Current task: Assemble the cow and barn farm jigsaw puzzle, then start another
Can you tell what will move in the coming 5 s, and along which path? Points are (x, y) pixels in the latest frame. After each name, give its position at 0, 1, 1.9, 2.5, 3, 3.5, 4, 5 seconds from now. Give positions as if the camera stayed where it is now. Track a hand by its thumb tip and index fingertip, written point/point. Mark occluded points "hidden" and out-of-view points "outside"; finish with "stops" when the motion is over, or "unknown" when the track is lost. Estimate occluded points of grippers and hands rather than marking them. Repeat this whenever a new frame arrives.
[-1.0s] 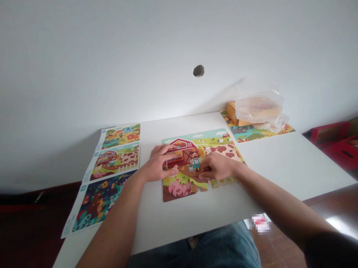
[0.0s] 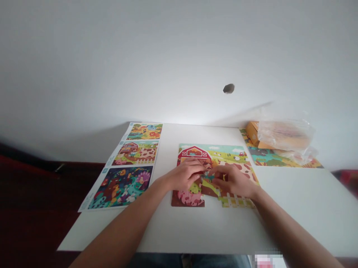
farm jigsaw puzzle: (215, 173) (215, 173) (213, 176) (224, 206) (257, 216) (259, 216) (259, 212) (255, 205)
green and brown puzzle piece: (209, 185) (211, 199) (211, 199) (228, 247) (269, 263) (269, 261) (266, 254) (262, 246)
left hand: (200, 176)/(209, 173) (196, 182)/(207, 174) (200, 180)/(202, 158) (209, 215)/(214, 184) (241, 226)/(241, 192) (247, 224)/(245, 189) (256, 252)/(276, 235) (254, 245)/(275, 230)
right hand: (213, 182)/(209, 177) (216, 180)/(216, 182) (210, 170)/(210, 154) (221, 203)/(219, 177) (255, 207)/(251, 183) (256, 203)/(251, 180) (258, 198)/(251, 178) (280, 228)/(278, 196)

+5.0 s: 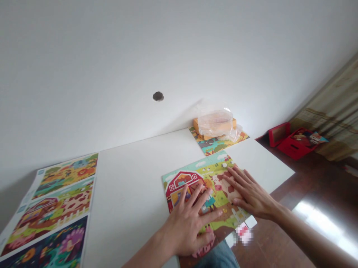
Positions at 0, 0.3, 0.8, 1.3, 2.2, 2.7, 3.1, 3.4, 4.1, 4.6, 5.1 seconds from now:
farm jigsaw puzzle: (209, 197) (215, 196) (233, 175) (247, 171) (248, 177) stops
green and brown puzzle piece: (222, 229) (231, 231) (251, 204) (265, 197) stops
clear plastic bag: (216, 122) (216, 122) (216, 122) (216, 122) (216, 122) (212, 116) (206, 109) (242, 131) (245, 150) stops
left hand: (213, 235)/(223, 212) (222, 236)/(232, 212) (248, 208)/(253, 188) (266, 200)/(265, 181) (169, 191)/(175, 183) (155, 180)/(156, 175) (151, 177)/(152, 168) (154, 177)/(155, 169) (155, 178)/(156, 169) (157, 177)/(159, 169) (154, 176)/(155, 167)
right hand: (233, 203)/(225, 178) (240, 201)/(232, 177) (255, 180)/(246, 163) (265, 174)/(256, 159) (241, 148)/(247, 129) unknown

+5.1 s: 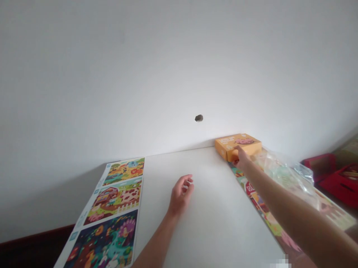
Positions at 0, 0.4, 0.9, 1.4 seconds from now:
orange puzzle box: (238, 147) (190, 170) (190, 169) (190, 174)
left hand: (192, 184)/(192, 176) (175, 187)/(169, 168) (171, 174)/(169, 172) (170, 175)/(172, 179)
right hand: (231, 150)/(232, 152) (195, 182)/(199, 179) (198, 142)/(194, 135) (188, 162)/(192, 157)

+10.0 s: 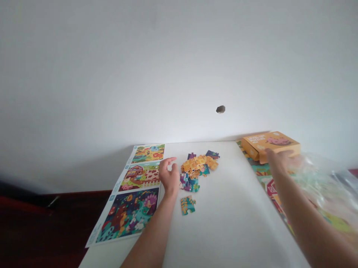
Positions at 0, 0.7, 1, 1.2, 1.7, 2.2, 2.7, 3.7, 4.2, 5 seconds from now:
orange puzzle box: (259, 133) (271, 146) stops
left hand: (175, 164)/(176, 159) (196, 175)/(198, 162) (195, 176)/(198, 161) (195, 172)/(198, 163) (193, 166)/(195, 159) (185, 160)/(181, 156) (175, 158)/(170, 158) (180, 163)/(180, 159) (179, 164)/(184, 160) (195, 171)/(196, 162)

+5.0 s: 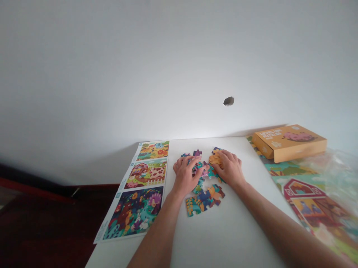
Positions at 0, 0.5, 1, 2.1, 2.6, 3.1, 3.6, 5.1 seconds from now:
left hand: (201, 169)/(202, 160) (200, 172)/(204, 167) (197, 169)/(200, 164) (194, 167)/(197, 163) (194, 167)/(197, 162) (195, 167)/(197, 162) (201, 172)/(209, 171) (194, 171)/(204, 170)
right hand: (215, 162)/(217, 153) (215, 172)/(213, 155) (220, 176)/(214, 154) (212, 175)/(210, 160) (210, 173)/(208, 162) (210, 167)/(216, 162) (209, 170)/(216, 163) (225, 163)/(218, 154)

